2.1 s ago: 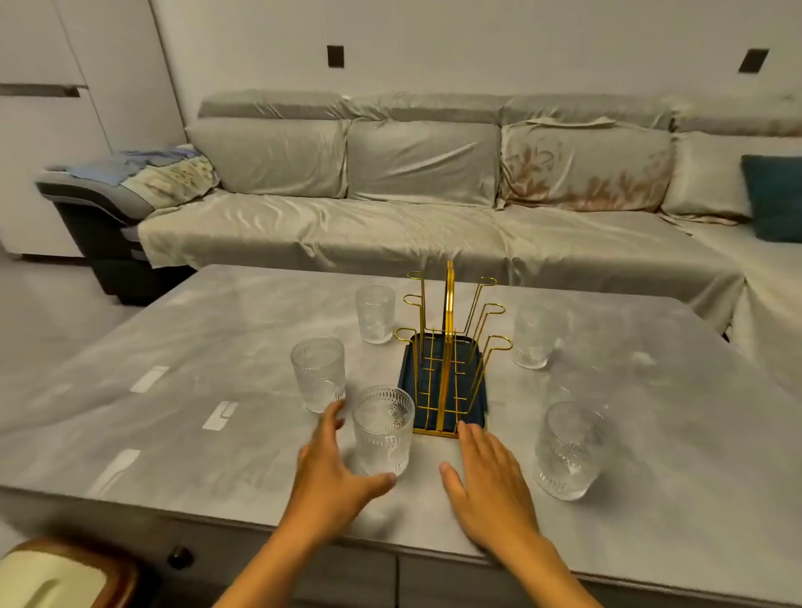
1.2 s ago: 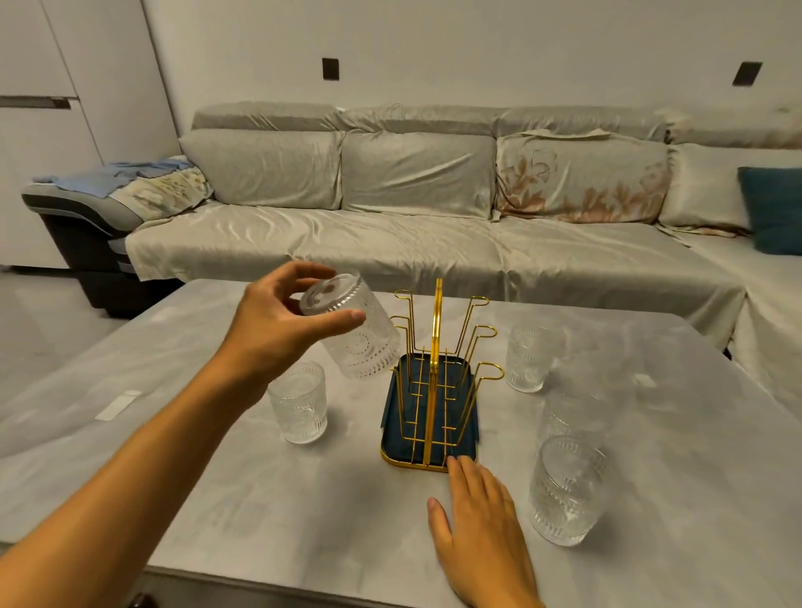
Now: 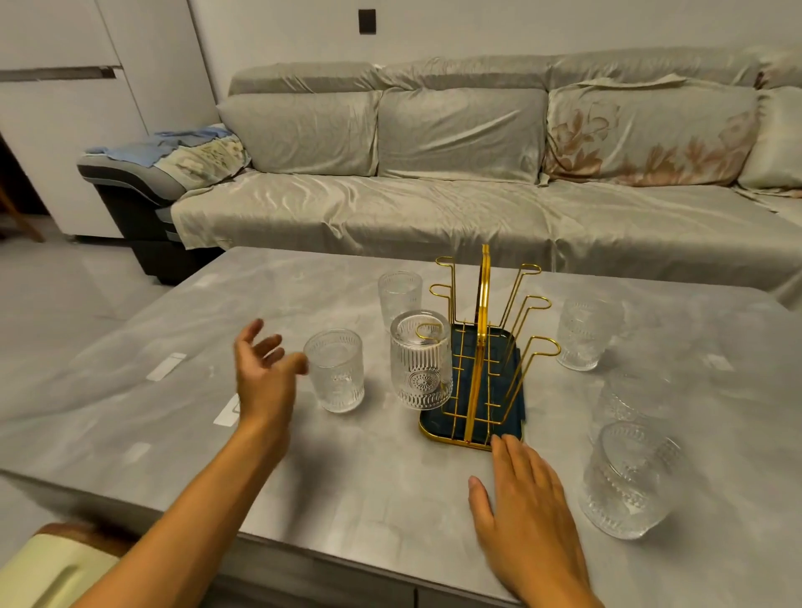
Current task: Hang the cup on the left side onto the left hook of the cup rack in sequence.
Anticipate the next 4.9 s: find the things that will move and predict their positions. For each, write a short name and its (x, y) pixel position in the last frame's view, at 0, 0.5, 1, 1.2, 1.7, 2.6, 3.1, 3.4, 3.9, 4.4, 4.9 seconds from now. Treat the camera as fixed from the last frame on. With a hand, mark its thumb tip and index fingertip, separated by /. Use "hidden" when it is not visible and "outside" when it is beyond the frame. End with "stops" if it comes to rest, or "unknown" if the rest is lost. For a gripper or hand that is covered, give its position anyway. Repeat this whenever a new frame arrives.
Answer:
clear ribbed glass cup: (335, 370) (331, 331) (414, 237) (424, 259) (434, 297) (431, 305) stops
clear ribbed glass cup: (400, 297) (400, 297) (400, 297) (400, 297) (400, 297) (400, 297) (397, 294) (384, 268) (434, 229) (443, 266) (443, 276)
left hand: (314, 369)/(280, 322) (349, 362)/(313, 329) (423, 241)/(407, 194) (435, 260)/(422, 214) (444, 306)/(437, 262) (372, 310)/(357, 286) (408, 316)/(389, 309) (391, 279)/(359, 268) (447, 222)/(426, 193) (457, 272)/(441, 237) (454, 283)/(442, 250)
right hand: (471, 470)/(500, 424) (469, 465)/(496, 419) (464, 466)/(493, 420) (463, 466)/(492, 420) (464, 467)/(492, 419) (465, 465)/(491, 419) (476, 443)/(496, 480) (474, 443)/(493, 484) (480, 438)/(492, 478) (480, 440)/(488, 478) (479, 445)/(490, 486)

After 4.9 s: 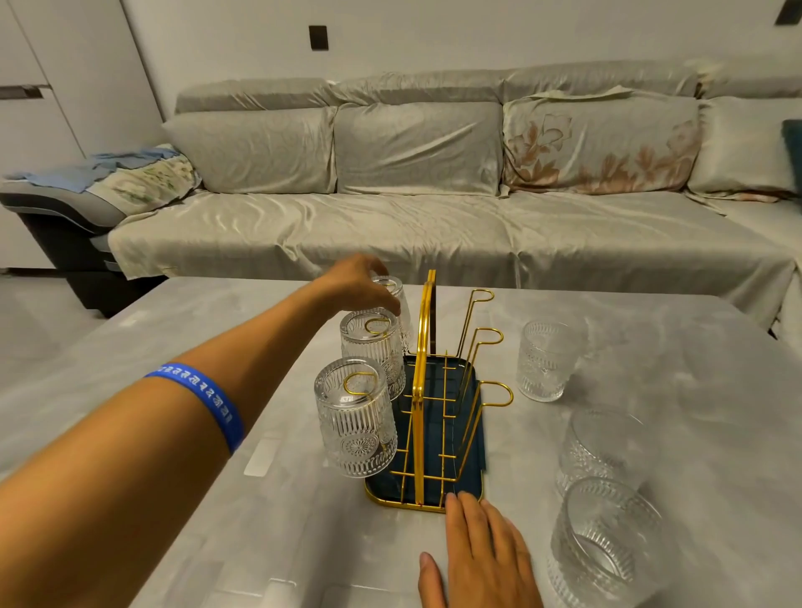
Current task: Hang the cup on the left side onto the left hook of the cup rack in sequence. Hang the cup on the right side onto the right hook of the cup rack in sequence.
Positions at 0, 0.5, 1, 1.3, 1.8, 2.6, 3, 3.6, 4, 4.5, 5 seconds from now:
clear ribbed glass cup: (609, 545) (609, 545) (610, 545) (579, 526) (547, 392) (491, 430) (498, 427) stops
clear ribbed glass cup: (603, 451) (603, 451) (603, 451) (603, 451) (603, 451) (603, 451) (603, 451) (625, 339) (533, 294) (490, 337) (484, 354)
left hand: (400, 315)/(387, 277) (323, 477)/(317, 455) (417, 575)/(394, 486) (421, 582)/(393, 486) (420, 580)/(393, 484) (419, 575)/(392, 482) stops
right hand: (429, 516)/(450, 555) (431, 560)/(445, 497) (566, 586)/(654, 536) (538, 573)/(600, 479) (520, 417)/(548, 324) (461, 427)/(482, 358) (605, 474)/(699, 431) (604, 381)/(667, 313) (504, 288)/(544, 232) (469, 344)/(489, 292) (463, 362)/(479, 314)

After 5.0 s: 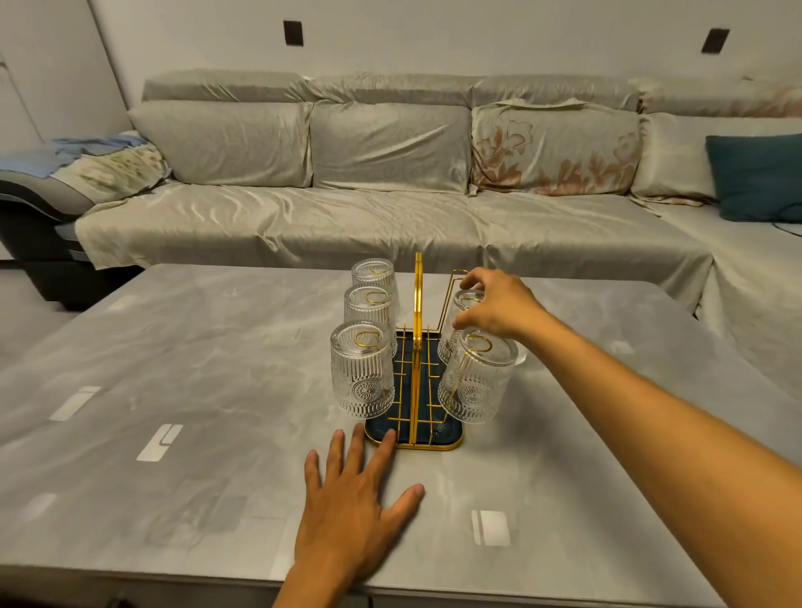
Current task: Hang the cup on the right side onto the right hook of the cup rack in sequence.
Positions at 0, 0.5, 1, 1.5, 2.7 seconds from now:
clear ribbed glass cup: (515, 347) (515, 347) (527, 322) (534, 224) (448, 281)
right hand: (448, 325)/(459, 288) (523, 343)/(558, 323) (501, 335)/(537, 320) (514, 201)/(558, 181) (441, 287)/(458, 257)

